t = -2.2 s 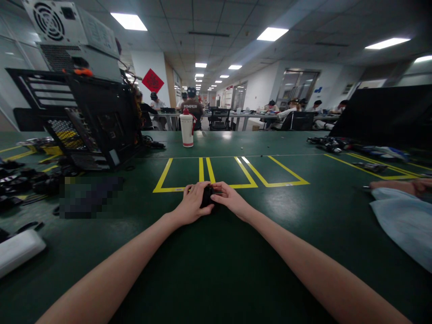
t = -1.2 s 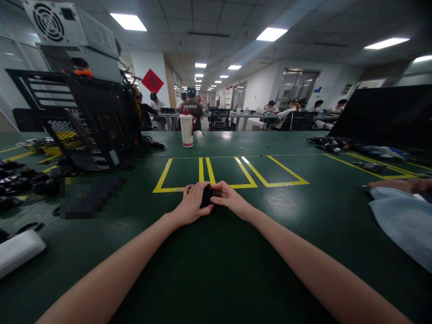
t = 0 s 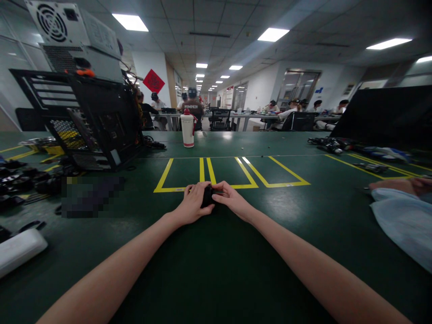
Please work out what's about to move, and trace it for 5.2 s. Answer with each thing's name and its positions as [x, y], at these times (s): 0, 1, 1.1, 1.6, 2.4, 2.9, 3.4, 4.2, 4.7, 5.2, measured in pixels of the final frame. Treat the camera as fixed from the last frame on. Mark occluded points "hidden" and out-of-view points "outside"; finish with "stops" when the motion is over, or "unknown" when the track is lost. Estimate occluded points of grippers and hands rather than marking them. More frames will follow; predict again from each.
round black cap: [210, 194] [210, 194] [210, 194] [210, 195] [210, 195] [210, 195] [209, 194] [210, 194] [216, 195] [217, 200]

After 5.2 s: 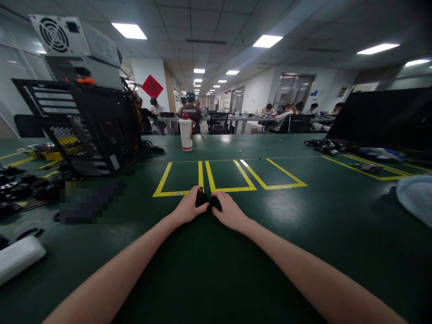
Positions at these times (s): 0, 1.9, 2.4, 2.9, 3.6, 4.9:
round black cap: [216, 203] hidden [220, 215] [217, 220] [211, 194] [209, 203]

